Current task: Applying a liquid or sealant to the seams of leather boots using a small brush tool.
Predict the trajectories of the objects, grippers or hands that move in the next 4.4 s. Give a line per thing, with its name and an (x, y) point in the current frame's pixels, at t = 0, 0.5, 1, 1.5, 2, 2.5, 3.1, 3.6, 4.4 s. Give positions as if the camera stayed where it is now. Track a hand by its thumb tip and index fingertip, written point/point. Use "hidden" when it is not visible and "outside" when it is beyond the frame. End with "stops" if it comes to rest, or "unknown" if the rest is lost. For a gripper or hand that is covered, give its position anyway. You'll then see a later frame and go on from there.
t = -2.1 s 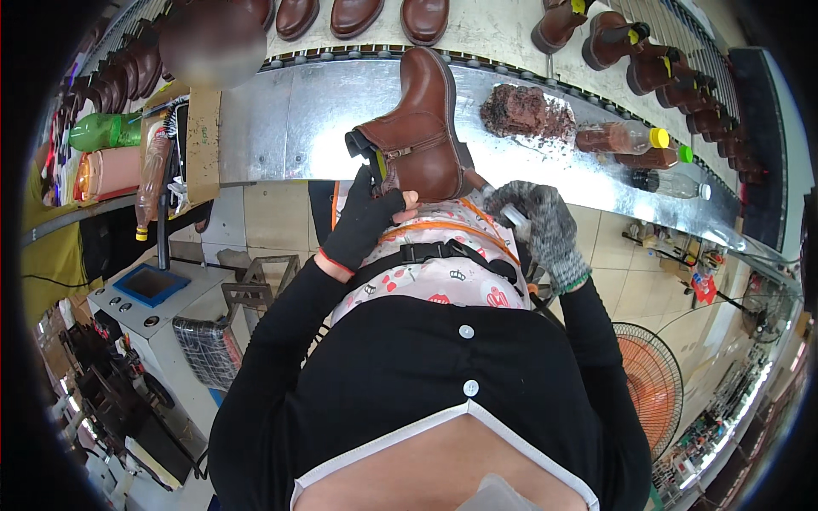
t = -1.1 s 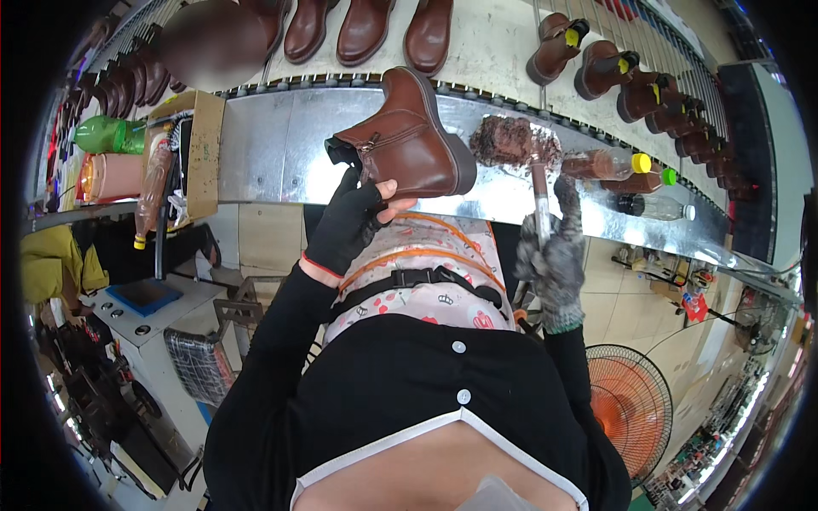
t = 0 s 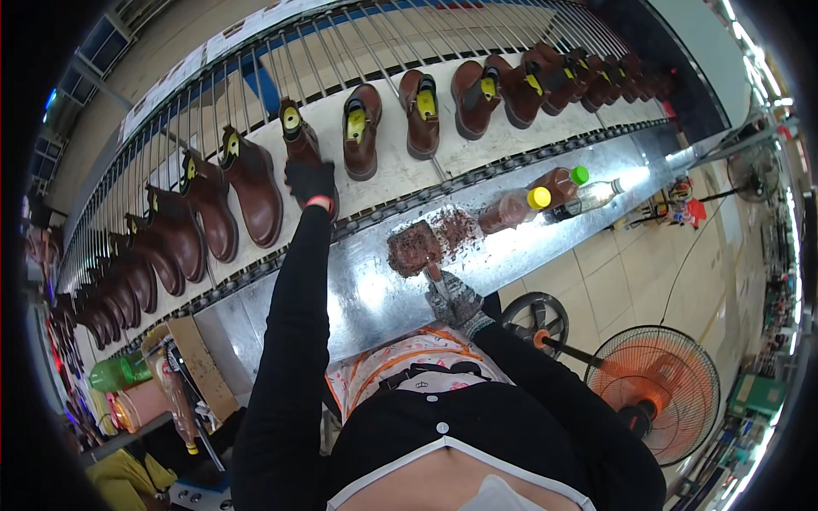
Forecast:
brown leather ankle boot: (304, 156) (302, 235) (320, 328) (294, 390) (288, 388) (303, 373) (303, 367) (283, 346) (279, 332)
syringe-like sealant applicator brush: (437, 277) (437, 271) (445, 280) (438, 294) (433, 284) (376, 314) (369, 319) (337, 311) (337, 319)
left hand: (329, 159)/(287, 155) (319, 241)/(291, 224) (328, 312)/(308, 292) (289, 226)/(323, 248) (240, 327)/(291, 346) (259, 347)/(304, 353) (253, 343)/(301, 350) (214, 306)/(258, 330) (201, 303)/(236, 318)
right hand: (431, 298)/(431, 276) (432, 290)/(433, 268) (439, 296)/(446, 271) (439, 312)/(445, 280) (444, 303)/(442, 293) (419, 347)/(398, 332) (405, 354)/(388, 341) (372, 338)/(360, 333) (362, 324)/(355, 329)

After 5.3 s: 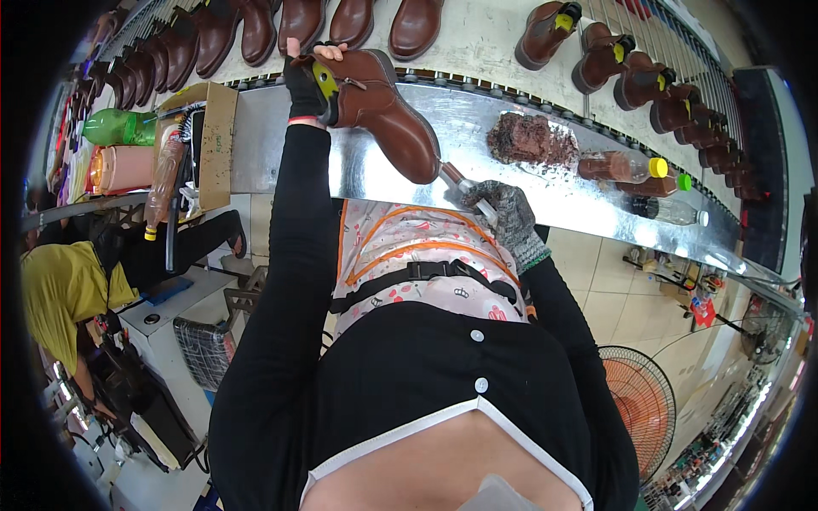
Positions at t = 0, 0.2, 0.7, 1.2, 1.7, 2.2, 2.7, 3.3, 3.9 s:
brown leather ankle boot: (381, 112) (394, 112) (398, 114) (400, 134) (428, 158) (438, 158) (451, 150) (457, 118) (502, 11)
syringe-like sealant applicator brush: (463, 185) (475, 180) (497, 177) (502, 171) (494, 176) (498, 206) (519, 225) (555, 209) (520, 177)
left hand: (286, 42)/(325, 59) (301, 33)/(344, 41) (346, 45)/(323, 44) (358, 107)/(313, 100) (401, 193)/(378, 166) (423, 199)/(423, 187) (439, 168)/(441, 166) (428, 128)/(437, 137) (508, 20)/(489, 6)
right hand: (485, 188)/(467, 197) (520, 173)/(479, 185) (554, 164)/(500, 176) (549, 159)/(499, 168) (506, 175)/(491, 179) (524, 213)/(501, 216) (540, 247)/(519, 248) (539, 243)/(567, 200) (529, 190)/(513, 182)

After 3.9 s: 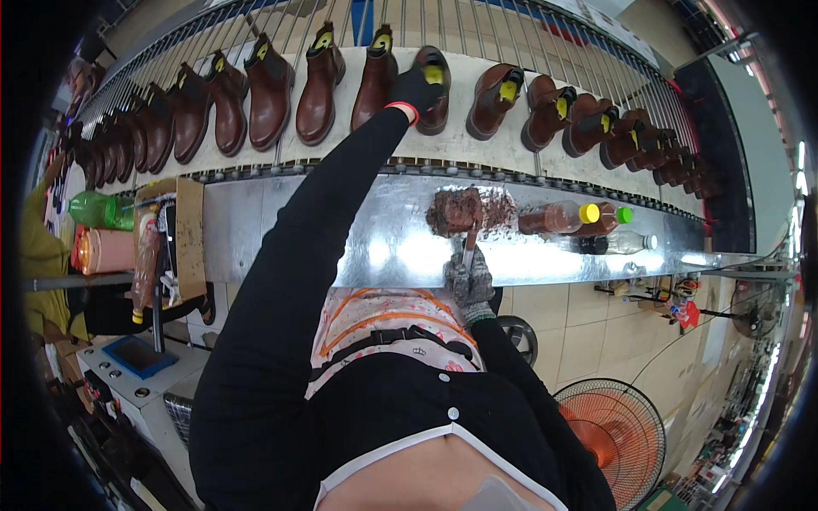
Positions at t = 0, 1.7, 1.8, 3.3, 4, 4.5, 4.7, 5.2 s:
brown leather ankle boot: (431, 89) (453, 124) stops
brown leather ankle boot: (376, 77) (355, 224) (348, 227) (364, 276) (353, 265) (328, 222) (324, 217) (328, 207)
syringe-like sealant applicator brush: (470, 243) (473, 255) (467, 250) (444, 269) (437, 257) (394, 242) (392, 243) (400, 251)
left hand: (444, 90)/(426, 77) (317, 170)/(323, 148) (316, 155)/(331, 143) (287, 292)/(349, 274) (269, 264)/(336, 260) (227, 177)/(286, 196) (227, 168)/(280, 183) (233, 147)/(281, 157)
right hand: (480, 254)/(464, 248) (458, 268)/(483, 246) (455, 270)/(476, 245) (457, 324)/(450, 292) (458, 294)/(449, 287) (413, 268)/(407, 265) (410, 266)/(405, 268) (418, 264)/(408, 270)

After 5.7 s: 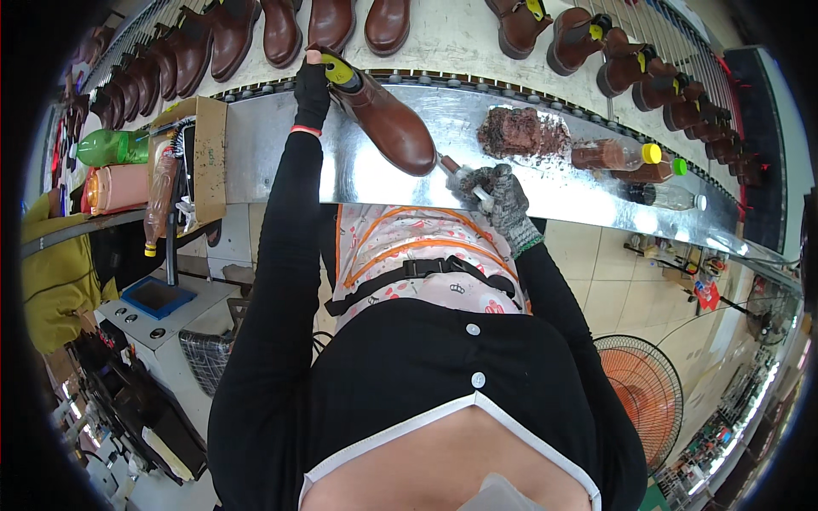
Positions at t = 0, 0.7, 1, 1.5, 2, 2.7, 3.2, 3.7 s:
brown leather ankle boot: (381, 118) (391, 123) (405, 134) (420, 150) (421, 156) (435, 145) (433, 132) (463, 51)
syringe-like sealant applicator brush: (463, 176) (496, 170) (496, 160) (477, 157) (484, 187) (510, 221) (517, 223) (514, 170)
left hand: (310, 51)/(329, 54) (334, 85)/(320, 84) (376, 132)/(335, 116) (395, 186)/(379, 161) (405, 213)/(404, 186) (434, 186)/(435, 173) (421, 166)/(429, 158) (433, 68)/(434, 66)
right hand: (499, 167)/(466, 183) (529, 161)/(491, 172) (521, 155)/(489, 165) (486, 167)/(474, 172) (531, 166)/(485, 186) (520, 245)/(514, 240) (550, 248)/(519, 238) (508, 191)/(509, 176)

